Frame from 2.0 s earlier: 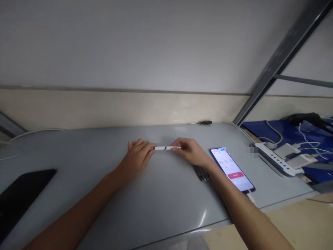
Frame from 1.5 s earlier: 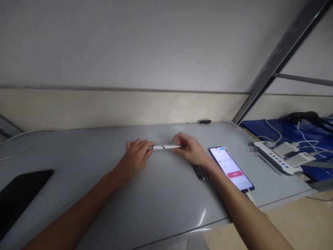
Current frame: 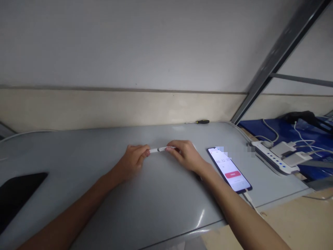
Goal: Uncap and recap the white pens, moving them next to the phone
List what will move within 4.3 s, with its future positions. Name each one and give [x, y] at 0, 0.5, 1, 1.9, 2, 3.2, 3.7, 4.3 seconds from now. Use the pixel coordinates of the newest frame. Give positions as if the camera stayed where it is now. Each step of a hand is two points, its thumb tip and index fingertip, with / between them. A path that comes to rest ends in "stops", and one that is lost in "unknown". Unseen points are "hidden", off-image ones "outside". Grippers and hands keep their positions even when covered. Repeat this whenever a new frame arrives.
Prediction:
white pen with grey grip: [157, 150] [162, 146] [187, 146] [185, 145] [186, 146] [186, 147] [184, 152] [187, 164]
left hand: [148, 151]/[146, 159] [153, 154]/[155, 154] [151, 155]/[154, 152] [153, 155]/[152, 158] stops
right hand: [166, 149]/[166, 152] [170, 140]/[171, 149] [187, 127]/[186, 126] [184, 127]/[183, 126] [184, 127]/[183, 128] [179, 133]/[180, 133] [176, 139]/[177, 136] [177, 155]/[179, 143]

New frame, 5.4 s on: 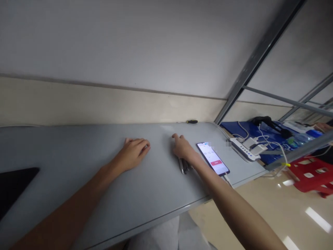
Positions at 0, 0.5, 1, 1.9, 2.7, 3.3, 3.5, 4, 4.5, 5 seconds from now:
white pen with grey grip: [180, 161] [174, 158] [161, 147] hidden hidden hidden hidden hidden hidden hidden
bunch of white pens: [185, 163] [174, 155] [173, 135] [188, 120] [184, 124] [183, 126] [182, 126] [183, 126] [182, 127] [179, 129]
left hand: [149, 147]/[148, 150] [149, 147]/[148, 151] [151, 147]/[150, 147] [169, 148]/[166, 133] [166, 146]/[164, 136] [165, 147]/[166, 141] [163, 147]/[165, 144] [163, 146]/[158, 135] [160, 144]/[162, 138] [158, 147]/[160, 137]
right hand: [177, 149]/[172, 139] [169, 143]/[167, 132] [157, 135]/[163, 125] [155, 137]/[162, 119] [156, 135]/[157, 132] [157, 143]/[155, 132] [157, 145]/[155, 134] [159, 142]/[153, 126] [158, 139]/[155, 130] [158, 142]/[157, 132]

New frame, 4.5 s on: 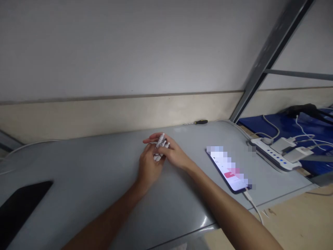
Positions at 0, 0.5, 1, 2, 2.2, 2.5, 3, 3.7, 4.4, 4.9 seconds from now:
bunch of white pens: [161, 149] [161, 148] [161, 148] [163, 149] [165, 149] [163, 165] [154, 172] stops
left hand: [162, 153]/[163, 146] [161, 155]/[162, 144] [160, 155]/[160, 146] [160, 158]/[159, 152] [163, 159]/[163, 153] [171, 164]/[170, 162] [156, 171]/[148, 174] [158, 157]/[151, 165] [158, 162]/[158, 151] [157, 161]/[158, 155]
right hand: [155, 150]/[152, 139] [156, 153]/[155, 141] [155, 153]/[156, 144] [154, 147]/[159, 147] [159, 146]/[162, 147] [159, 150]/[162, 154] [148, 157]/[153, 153] [162, 151]/[155, 144] [163, 157]/[156, 149] [162, 157]/[157, 150]

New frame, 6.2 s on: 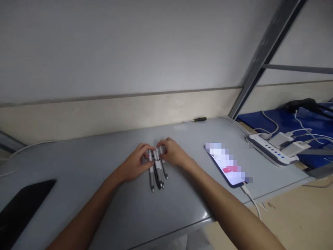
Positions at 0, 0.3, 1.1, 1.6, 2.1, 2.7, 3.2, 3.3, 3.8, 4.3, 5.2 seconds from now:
white pen with grey grip: [163, 162] [163, 163] [163, 162] [164, 162] [164, 162] [165, 162] [167, 158] [165, 157] [157, 147] [151, 143] [151, 146]
left hand: [153, 161]/[156, 152] [160, 163]/[160, 151] [154, 164]/[157, 154] [155, 164]/[156, 154] [154, 164]/[156, 154] [152, 160]/[154, 151] [153, 156]/[154, 151] [153, 155]/[154, 149] [158, 155]/[157, 150] [144, 144]/[146, 147] [142, 146]/[143, 153]
right hand: [162, 156]/[157, 148] [160, 156]/[157, 148] [160, 156]/[157, 148] [160, 156]/[157, 149] [160, 157]/[157, 150] [162, 157]/[160, 150] [163, 150]/[160, 142] [163, 148]/[161, 139] [160, 140]/[167, 133] [159, 138]/[161, 144] [158, 138]/[166, 149]

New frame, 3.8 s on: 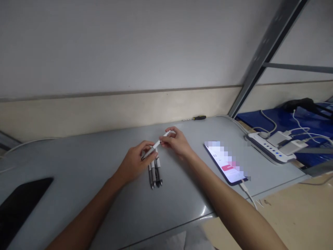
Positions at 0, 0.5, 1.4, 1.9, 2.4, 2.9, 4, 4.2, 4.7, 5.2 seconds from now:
white pen with grey grip: [156, 145] [150, 141] [150, 143] [148, 142] [152, 142] [148, 142] [153, 145] [154, 145] [155, 145] [143, 141]
left hand: [157, 153]/[157, 148] [143, 142]/[145, 145] [141, 144]/[142, 151] [140, 144]/[141, 151] [142, 144]/[145, 144] [138, 144]/[140, 149] [146, 147]/[147, 151] [147, 148]/[149, 151] [149, 148]/[149, 150] [142, 143]/[146, 140]
right hand: [160, 138]/[167, 132] [158, 136]/[161, 142] [157, 136]/[165, 147] [156, 139]/[161, 147] [160, 139]/[164, 148] [157, 141]/[156, 144] [158, 146]/[156, 146] [160, 147]/[157, 145] [160, 147]/[156, 145] [168, 136]/[167, 133]

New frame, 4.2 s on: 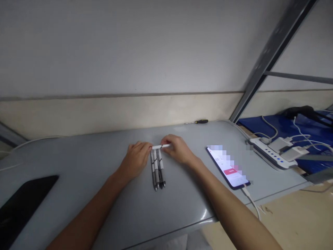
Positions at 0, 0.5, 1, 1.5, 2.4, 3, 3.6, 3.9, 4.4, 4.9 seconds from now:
white pen with grey grip: [158, 147] [158, 147] [147, 142] [148, 143] [157, 146] [157, 148] [157, 147] [157, 144] stops
left hand: [151, 149]/[152, 152] [153, 149]/[153, 151] [146, 144]/[150, 141] [147, 145]/[151, 142] [153, 149]/[154, 150] [154, 150]/[155, 152] [154, 150]/[156, 150] [150, 147]/[152, 147] stops
right hand: [164, 149]/[161, 147] [163, 149]/[160, 147] [171, 138]/[170, 135] [170, 142]/[164, 140] [161, 147]/[155, 145] [159, 149]/[156, 148] [161, 146]/[158, 149] [162, 146]/[162, 145] [162, 144]/[164, 145] [163, 140]/[165, 146]

